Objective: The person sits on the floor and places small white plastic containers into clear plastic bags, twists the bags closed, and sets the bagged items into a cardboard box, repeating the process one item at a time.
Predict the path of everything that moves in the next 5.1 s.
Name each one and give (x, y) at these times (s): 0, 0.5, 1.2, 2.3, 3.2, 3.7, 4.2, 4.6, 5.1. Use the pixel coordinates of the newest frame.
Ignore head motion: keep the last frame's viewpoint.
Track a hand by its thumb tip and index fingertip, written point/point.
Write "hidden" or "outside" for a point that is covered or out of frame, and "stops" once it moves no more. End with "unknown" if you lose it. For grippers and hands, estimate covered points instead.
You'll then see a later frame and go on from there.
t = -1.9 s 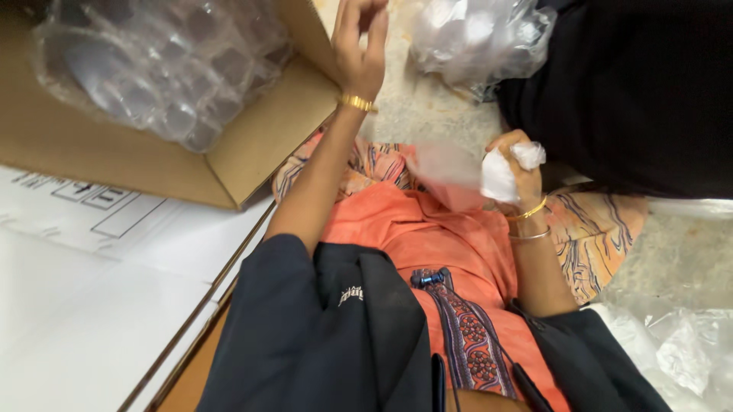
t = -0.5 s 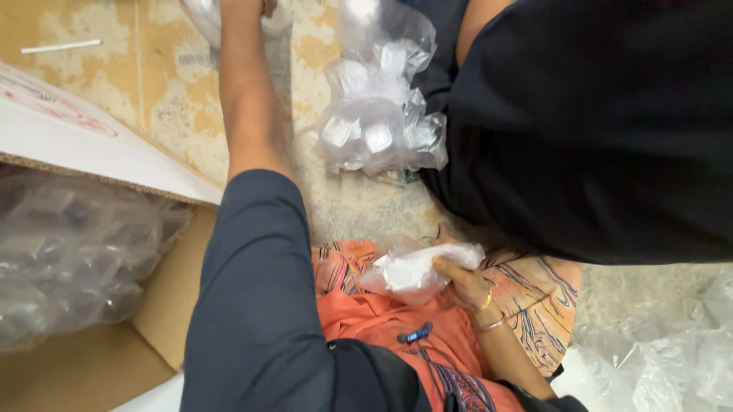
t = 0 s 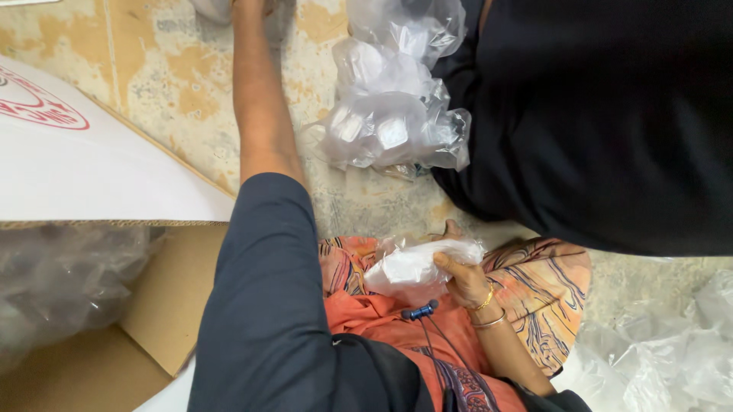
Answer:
bunch of clear plastic bags: (419, 263) (422, 267) (421, 286) (411, 312) (421, 278) (405, 282) (402, 287) (422, 279) (477, 265)
small white plastic container: hidden hidden (376, 231) (373, 239) (373, 239) (374, 241) (372, 265) (372, 251) (377, 235)
clear plastic bag: hidden hidden hidden hidden (364, 257) (365, 263) (369, 276) (381, 263) (385, 245)
right hand: (437, 256)/(438, 229) (441, 267)/(440, 242) (440, 273)/(451, 269) (426, 267)/(424, 272) (431, 227)/(438, 220) (397, 232)/(432, 213) (395, 240)/(404, 217) (444, 235)/(447, 230) (529, 263)/(538, 265)

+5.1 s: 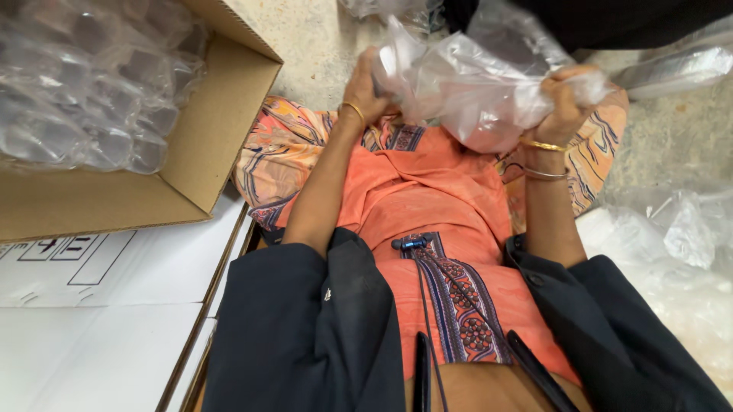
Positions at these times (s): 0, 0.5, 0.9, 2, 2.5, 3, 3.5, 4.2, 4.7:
bunch of clear plastic bags: (498, 101) (521, 121) (477, 125) (461, 125) (445, 136) (438, 144) (426, 152) (472, 162) (481, 160)
small white plastic container: (392, 66) (383, 47) stops
clear plastic bag: (399, 63) (380, 44) stops
clear plastic bag: hidden (478, 173) (433, 172) (411, 189) (373, 200) (379, 203) (377, 204) (403, 144) (423, 120)
left hand: (399, 93)/(376, 38) (340, 47)/(312, 12) (444, 85)/(445, 73) (442, 152)/(429, 123) (442, 112)/(424, 107) (441, 113)/(424, 105) (430, 105)/(417, 103) (358, 113)/(349, 102) unknown
right hand: (554, 86)/(563, 82) (557, 79)/(558, 78) (479, 107)/(485, 100) (462, 79)/(492, 74) (444, 91)/(451, 94) (445, 94)/(458, 84) (435, 110)/(440, 96) (469, 108)/(476, 116) (473, 134)/(487, 132)

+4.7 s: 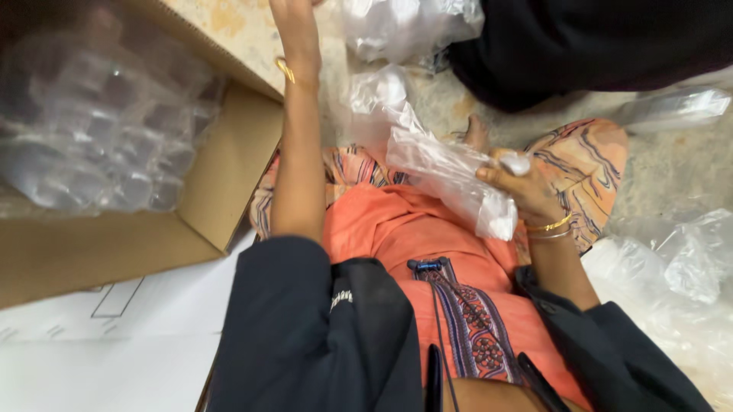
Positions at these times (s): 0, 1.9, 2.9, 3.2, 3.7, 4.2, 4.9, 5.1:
bunch of clear plastic bags: (487, 200) (470, 199) (437, 180) (430, 164) (439, 164) stops
small white plastic container: hidden hidden (381, 113) (381, 113) (388, 119) (361, 40) (370, 14) (375, 13)
clear plastic bag: (429, 160) (422, 166) (391, 191) (371, 135) (384, 112) (363, 43) (371, 22) (364, 20)
right hand: (479, 175)/(493, 173) (453, 186)/(473, 186) (432, 140)/(440, 138) (411, 92)/(418, 96) (421, 108)/(436, 95) (424, 119)/(435, 118) (416, 118)/(423, 115) (416, 118)/(422, 117)

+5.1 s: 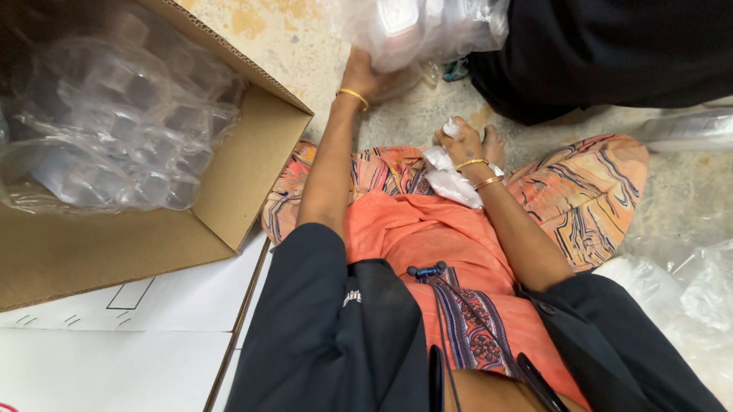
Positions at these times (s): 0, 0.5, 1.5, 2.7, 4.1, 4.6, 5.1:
bunch of clear plastic bags: (451, 177) (453, 176) (451, 174) (482, 150) (354, 157) (454, 78) (466, 127)
small white plastic container: (396, 23) (404, 76) hidden hidden hidden hidden hidden
clear plastic bag: (384, 27) (390, 74) hidden hidden hidden hidden hidden
bagged white container: hidden hidden hidden hidden hidden outside (370, 23)
bagged white container: hidden hidden hidden hidden hidden outside (399, 89)
left hand: (412, 60)/(386, 21) (412, 101)/(406, 85) (57, 30)/(37, 32) (431, 92)/(420, 77) (136, 62)/(100, 56) outside (395, 42)/outside
right hand: (431, 127)/(437, 126) (437, 129)/(444, 128) (437, 120)/(448, 113) (435, 120)/(451, 65) (322, 114)/(316, 84) outside (375, 112)/(409, 53)

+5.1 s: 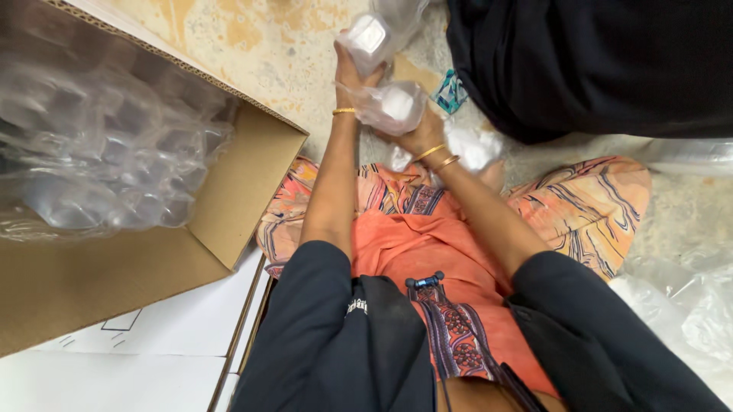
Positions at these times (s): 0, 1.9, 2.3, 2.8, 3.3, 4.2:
bunch of clear plastic bags: (464, 147) (313, 204) (437, 107) (428, 71) (457, 147) (447, 160)
bagged white container: hidden hidden hidden hidden (438, 77) (450, 107)
right hand: (370, 130)/(406, 70) (281, 165)/(278, 149) (434, 34)/(444, 16) outside (425, 107)/(435, 69) (418, 129)/(429, 86)

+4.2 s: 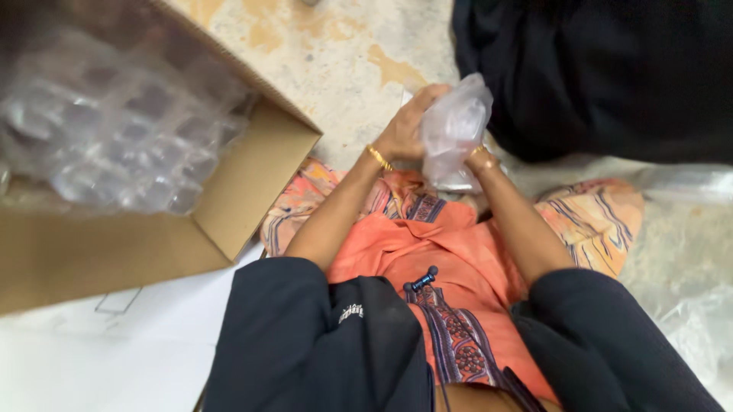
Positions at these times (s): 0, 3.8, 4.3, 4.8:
bunch of clear plastic bags: (449, 172) (393, 192) (385, 194) (395, 195)
right hand: (423, 140)/(437, 101) (409, 148)/(400, 140) (407, 149)/(397, 140) (417, 152)/(409, 141)

